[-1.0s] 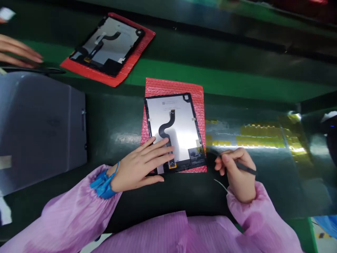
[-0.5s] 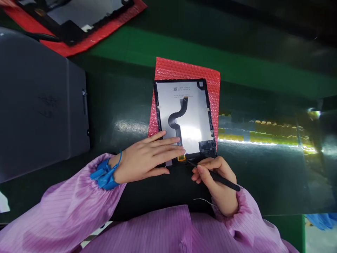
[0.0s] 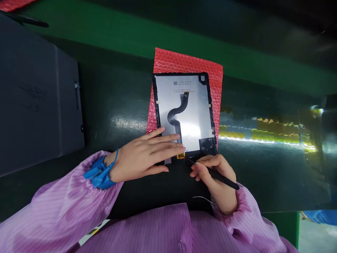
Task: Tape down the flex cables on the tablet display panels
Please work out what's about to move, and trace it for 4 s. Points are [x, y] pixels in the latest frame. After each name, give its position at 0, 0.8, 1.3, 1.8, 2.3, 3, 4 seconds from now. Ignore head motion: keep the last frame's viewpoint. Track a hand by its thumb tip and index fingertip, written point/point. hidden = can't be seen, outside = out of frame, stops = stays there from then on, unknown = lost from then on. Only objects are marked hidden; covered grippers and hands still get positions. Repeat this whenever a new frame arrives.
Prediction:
black tweezers: [214, 174] [229, 173] [237, 187] [224, 124] [193, 115] [255, 125] [275, 124]
white tape strip: outside outside [67, 227] hidden [152, 107] hidden hidden
left hand: [170, 167]/[185, 151] [96, 195]/[127, 167] [126, 214]/[153, 194] [180, 180]/[200, 174] [160, 139]/[170, 133] [174, 162]/[192, 148] [204, 145]/[219, 127]
right hand: [194, 167]/[201, 171] [218, 165]/[215, 163] [217, 177]/[212, 174] [179, 133]/[209, 132] [166, 121]/[188, 119] [237, 119]/[250, 117] [271, 111]/[255, 107]

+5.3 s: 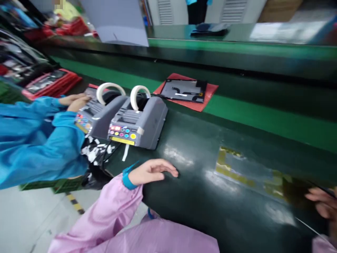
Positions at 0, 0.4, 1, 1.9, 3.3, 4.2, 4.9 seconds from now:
black tweezers: hidden hidden outside [323, 173] [324, 170] outside hidden
display panel on red bubble wrap: hidden hidden hidden hidden hidden outside [226, 134]
white tape strip: [126, 152] [131, 154] [239, 194] [221, 135] [208, 133] [210, 128] [178, 165]
small yellow tape piece: hidden hidden outside [291, 153] hidden hidden hidden
left hand: [164, 180]/[177, 173] [138, 158]/[152, 174] [233, 187]/[249, 183] [234, 152]/[236, 152] [220, 148]/[224, 145] [228, 143]/[230, 138] [227, 190]/[228, 168]

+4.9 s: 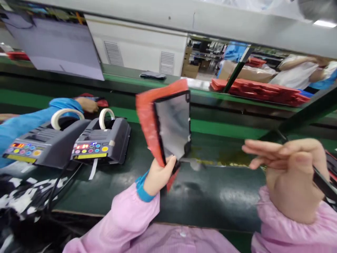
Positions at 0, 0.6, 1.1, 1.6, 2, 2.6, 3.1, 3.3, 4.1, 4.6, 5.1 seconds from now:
black tweezers: [313, 174] [199, 206] [190, 205] [189, 205] [189, 204] [188, 208] [171, 184] [178, 176] [169, 166] [178, 167] [186, 190]
display panel on red bubble wrap: [170, 129] [164, 173] stops
white tape strip: [153, 157] [124, 200] [149, 211] [151, 207] [156, 202] [162, 213] [149, 199] [166, 185] [152, 181] [152, 177] [165, 120]
left hand: [178, 159]/[178, 150] [146, 199]/[140, 178] [162, 209]/[166, 194] [163, 208]/[166, 193] [164, 211]/[169, 201] [175, 238]/[184, 235] [168, 217]/[176, 215] [169, 220]/[178, 210] [155, 190]/[160, 179] [158, 188]/[162, 180] [152, 192]/[151, 174]
right hand: [295, 153]/[279, 156] [191, 200]/[193, 207] [181, 200]/[187, 206] [181, 201]/[186, 206] [181, 202]/[186, 205] [172, 228]/[184, 229] [157, 204]/[174, 191] [161, 190]/[178, 184] [158, 175]/[168, 171] [167, 171]/[175, 171] [175, 208]/[179, 202]

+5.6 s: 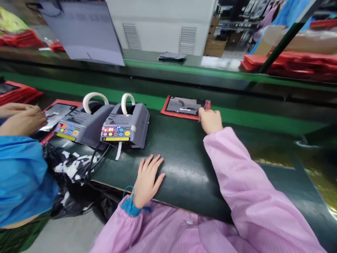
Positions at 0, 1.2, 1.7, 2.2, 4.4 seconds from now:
black tweezers: [203, 110] [271, 149] [272, 151] [277, 149] [282, 150]
display panel on red bubble wrap: [185, 108] [194, 94] stops
left hand: [161, 173]/[163, 159] [218, 167]/[222, 154] [218, 167]/[223, 154] [217, 162]/[222, 152] [205, 143]/[206, 142]
right hand: [200, 118]/[196, 118] [261, 141]/[264, 147] [258, 141]/[267, 149] [274, 137]/[274, 148] [288, 147]/[282, 147]

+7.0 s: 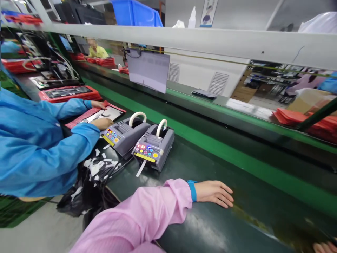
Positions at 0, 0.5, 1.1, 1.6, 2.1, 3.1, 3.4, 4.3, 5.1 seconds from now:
black tweezers: hidden hidden [327, 237] [323, 241] [283, 215] [229, 183] [234, 188] [235, 191] [233, 191]
white tape strip: [141, 169] [141, 169] [192, 175] [225, 171] [225, 169] [218, 163] [215, 160] [220, 165] [222, 168]
left hand: [230, 196]/[230, 195] [144, 184]/[153, 181] [188, 182]/[187, 182] [219, 178]/[222, 176] [217, 178]/[220, 174] [216, 176]/[216, 169] [216, 175]/[213, 166] [217, 177]/[216, 171] [219, 177]/[218, 174]

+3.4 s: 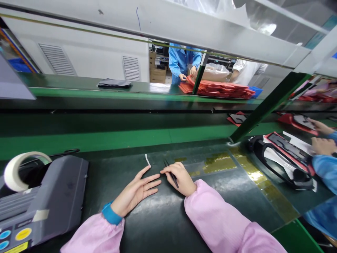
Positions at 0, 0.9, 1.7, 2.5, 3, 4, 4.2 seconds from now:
black tweezers: [172, 174] [172, 177] [171, 178] [171, 178] [171, 176] [211, 122] [209, 124]
display panel on red bubble wrap: [239, 119] [239, 119] [239, 119] [239, 119] [239, 119] [215, 121] [212, 120]
white tape strip: [147, 161] [153, 164] [155, 165] [154, 166] [154, 165] [157, 162] [156, 160]
left hand: [151, 178]/[150, 167] [152, 180]/[153, 171] [152, 180]/[154, 173] [151, 179]/[154, 173] [150, 179]/[154, 172] [149, 168]/[157, 167] [150, 170]/[157, 165]
right hand: [165, 174]/[160, 174] [162, 181]/[162, 180] [163, 183]/[162, 183] [163, 180]/[161, 182] [164, 178]/[161, 177] [210, 125]/[209, 123] [209, 126]/[207, 125]

